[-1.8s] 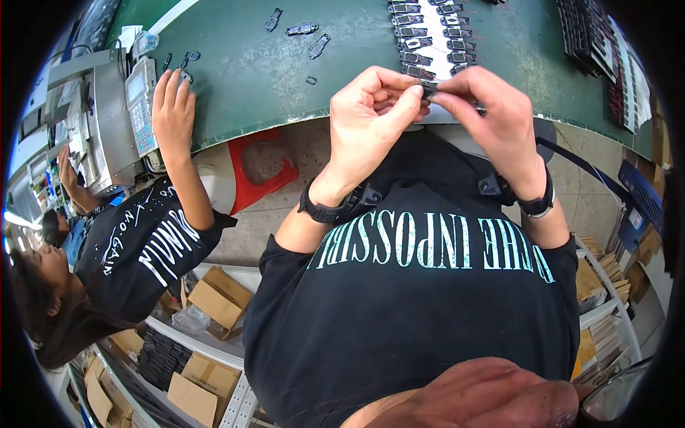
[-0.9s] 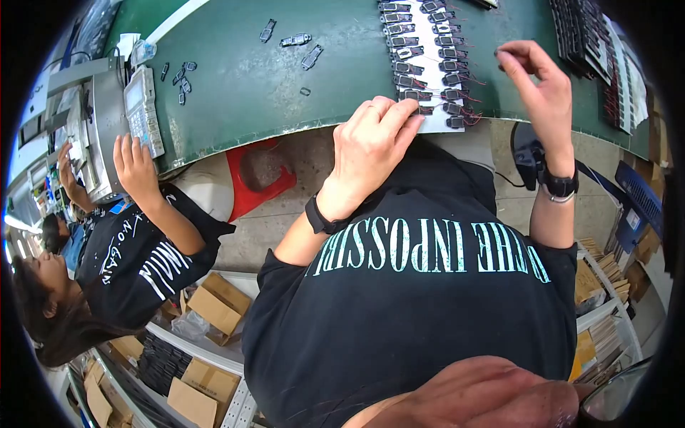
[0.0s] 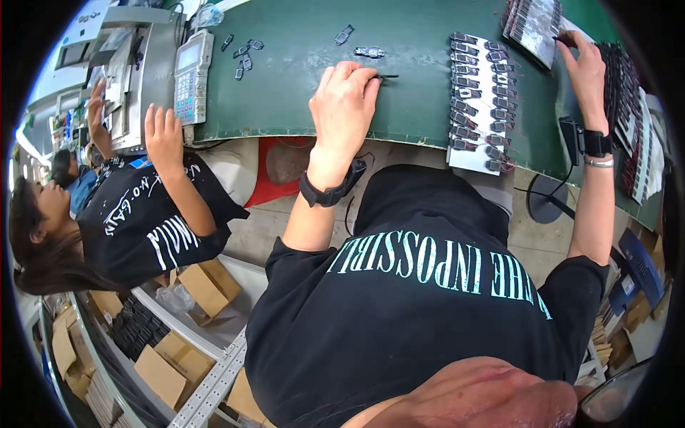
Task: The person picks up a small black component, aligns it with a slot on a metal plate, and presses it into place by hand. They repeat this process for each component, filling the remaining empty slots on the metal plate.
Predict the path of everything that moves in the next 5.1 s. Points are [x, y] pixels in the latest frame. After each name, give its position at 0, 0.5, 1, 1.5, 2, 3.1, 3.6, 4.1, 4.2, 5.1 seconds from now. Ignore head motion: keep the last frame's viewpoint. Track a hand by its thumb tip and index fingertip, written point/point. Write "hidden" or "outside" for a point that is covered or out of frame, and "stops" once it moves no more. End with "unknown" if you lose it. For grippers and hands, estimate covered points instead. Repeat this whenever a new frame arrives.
metal plate lined with black components: [532, 26] [532, 26] [532, 26] [532, 26] [532, 26] [532, 26] [531, 27] [527, 38] [530, 42] [589, 41]
black plastic housing: [383, 77] [470, 121] [470, 124] [474, 139] [478, 144] [458, 152] [463, 149] stops
small black wired component: [557, 39] [477, 125] [476, 127] [477, 141] [480, 150] [455, 151] stops
left hand: [375, 80]/[370, 74] [460, 129]/[461, 120] [461, 125]/[464, 113] [465, 132]/[470, 123] [470, 147]/[474, 132] [449, 157]/[453, 140] [450, 118]/[453, 99] [448, 135]/[456, 121] [450, 138]/[455, 122] [465, 110]/[470, 96]
right hand: [562, 43]/[564, 33] [486, 136]/[484, 123] [486, 138]/[487, 126] [485, 144]/[481, 131] [481, 157]/[484, 138] [548, 120]/[547, 109] [548, 51]/[549, 38] [555, 52]/[557, 43] [573, 49]/[575, 42] [622, 94]/[625, 77]

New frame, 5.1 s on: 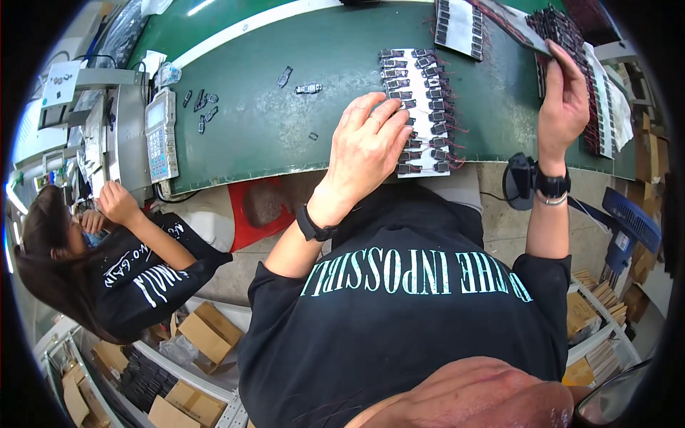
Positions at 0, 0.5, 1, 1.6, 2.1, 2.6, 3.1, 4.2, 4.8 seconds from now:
metal plate lined with black components: [511, 24] [471, 7] [421, 56] [440, 117] [416, 109] [413, 110] [402, 117] stops
black plastic housing: [308, 89] [308, 89] [308, 89] [308, 89] [308, 89] [308, 89] [308, 89] [339, 96] [406, 99]
small black wired component: hidden hidden hidden hidden hidden hidden [434, 52] [441, 103] [413, 100]
left hand: [403, 129]/[405, 116] [441, 81]/[452, 63] [393, 112]/[402, 83] [399, 157]/[402, 131] [409, 165]/[375, 117] [409, 166]/[367, 119] [405, 159]/[371, 117] [333, 93]/[332, 82] [395, 102]/[399, 92]
right hand: [556, 64]/[556, 45] [545, 77]/[539, 57] [512, 121]/[497, 83] [485, 72]/[461, 64] [434, 60]/[430, 48] [435, 53]/[433, 45] [440, 51]/[437, 43] [449, 102]/[438, 88] [422, 106]/[418, 89]

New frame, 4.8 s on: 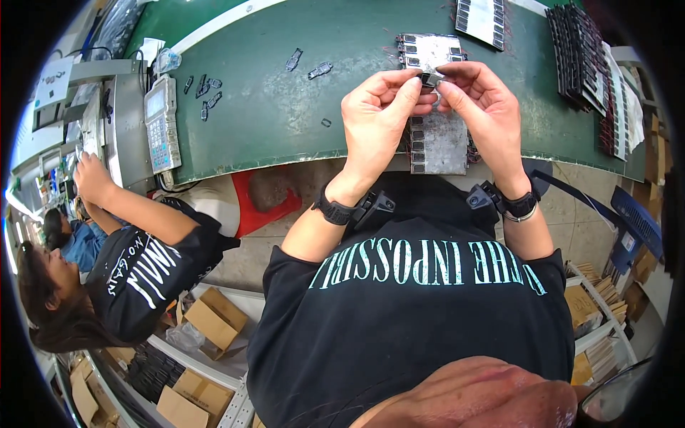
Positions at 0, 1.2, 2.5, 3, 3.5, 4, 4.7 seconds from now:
metal plate lined with black components: [436, 107] [436, 107] [436, 107] [436, 107] [430, 103] [418, 53] [405, 112]
black plastic housing: [426, 79] [409, 77] [418, 90] [401, 143] [416, 190] [375, 96] [347, 54]
small black wired component: [433, 80] [411, 75] [419, 90] [401, 143] [416, 190] [373, 97] [344, 51]
left hand: [415, 81]/[418, 71] [400, 78]/[399, 78] [412, 94]/[409, 92] [394, 139]/[394, 127] [411, 193]/[411, 186] [358, 95]/[356, 78] [326, 44]/[336, 38]
right hand: [444, 86]/[439, 68] [424, 86]/[424, 74] [424, 97]/[415, 81] [453, 33]/[443, 17] [438, 40]/[439, 28] [513, 19]/outside [439, 193]/[419, 195]

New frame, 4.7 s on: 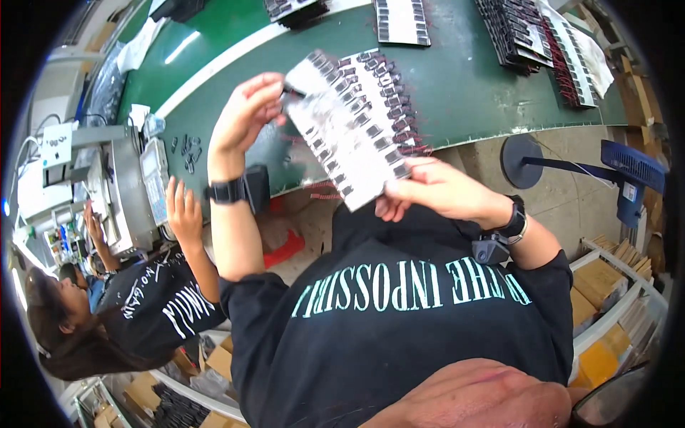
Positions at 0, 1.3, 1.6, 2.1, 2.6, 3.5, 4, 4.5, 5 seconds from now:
metal plate lined with black components: [345, 128] [367, 99] [362, 103] [352, 102] stops
black plastic housing: [292, 93] [343, 57] [339, 65] [312, 55] [329, 57] [320, 59] stops
black plastic housing: [275, 109] [275, 109] [275, 109] [275, 109] [275, 109] [288, 100] [346, 85] [345, 90] [340, 92]
small black wired component: [288, 92] [340, 54] [336, 63] [308, 55] [328, 58] [318, 60] stops
small black wired component: hidden hidden hidden [355, 46] [367, 44] [391, 49] [344, 83] [342, 87] [337, 90]
left hand: [274, 89]/[283, 81] [331, 53]/[334, 51] [337, 61]/[334, 60] [306, 52]/[307, 50] [329, 58]/[328, 53] [285, 96]/[282, 84] [334, 82]/[341, 73] [332, 91]/[340, 84] [329, 93]/[334, 90]
right hand: [388, 187]/[376, 195] [400, 148]/[393, 170] [401, 145]/[388, 170] [411, 72]/[399, 73] [373, 41]/[370, 34] [412, 49]/[395, 45] [359, 85]/[350, 73] [356, 87]/[353, 84] [364, 97]/[351, 90]

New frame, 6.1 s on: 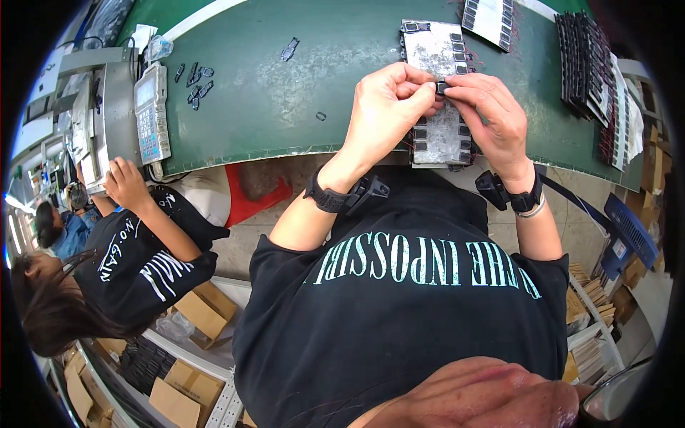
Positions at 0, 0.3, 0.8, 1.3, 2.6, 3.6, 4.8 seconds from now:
black plastic housing: [439, 88] [446, 87] [447, 96] [445, 98] [438, 95] [450, 102] [448, 24]
small black wired component: [442, 88] [447, 87] [450, 96] [446, 98] [444, 97] [452, 102] [454, 24]
left hand: [431, 85]/[431, 84] [441, 92]/[438, 85] [444, 101]/[437, 92] [441, 101]/[440, 88] [431, 91]/[435, 85] [439, 106]/[449, 92] [321, 65]/[324, 52]
right hand: [460, 101]/[454, 90] [469, 106]/[462, 96] [468, 103]/[460, 84] [462, 104]/[458, 79] [467, 92]/[444, 74] [462, 106]/[451, 97] [476, 35]/[470, 23]

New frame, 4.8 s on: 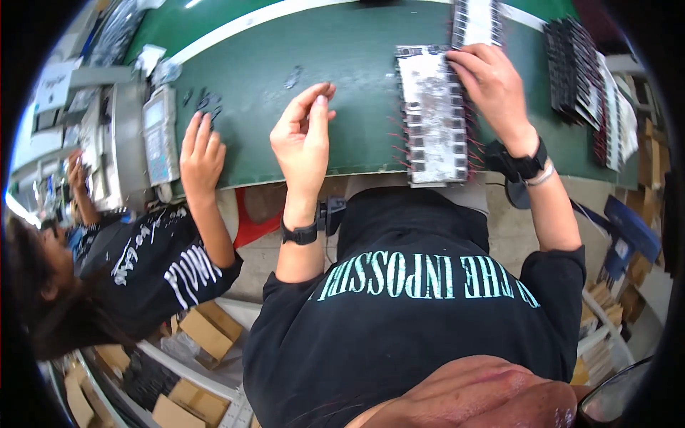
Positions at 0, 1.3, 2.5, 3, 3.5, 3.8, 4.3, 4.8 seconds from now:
black plastic housing: [439, 49] [454, 53] stops
black plastic housing: [293, 77] [342, 67] [450, 124] [461, 122] [440, 70] [441, 66] [440, 75] [440, 75]
small black wired component: [444, 49] [458, 53] stops
small black wired component: [449, 59] [486, 84] [454, 124] [463, 123] [437, 70] [438, 66] [435, 76] [435, 76]
small black wired component: hidden hidden hidden [482, 82] [477, 79] [474, 76] [471, 77] [490, 98]
bunch of black plastic housings: [207, 103] [207, 103] [207, 103] [207, 103] [207, 103] [207, 103] [207, 103] [332, 90]
left hand: [325, 97]/[328, 85] [347, 74]/[340, 65] [450, 133]/[451, 120] [461, 132]/[458, 121] [437, 74]/[426, 66] [440, 73]/[431, 61] [308, 66]/[279, 46] [358, 90]/[320, 59]
right hand: [462, 63]/[457, 52] [492, 88]/[481, 77] [466, 127]/[457, 111] [473, 130]/[470, 113] [483, 81]/[479, 70] [479, 78]/[477, 68] [475, 78]/[476, 72] [494, 100]/[492, 89]

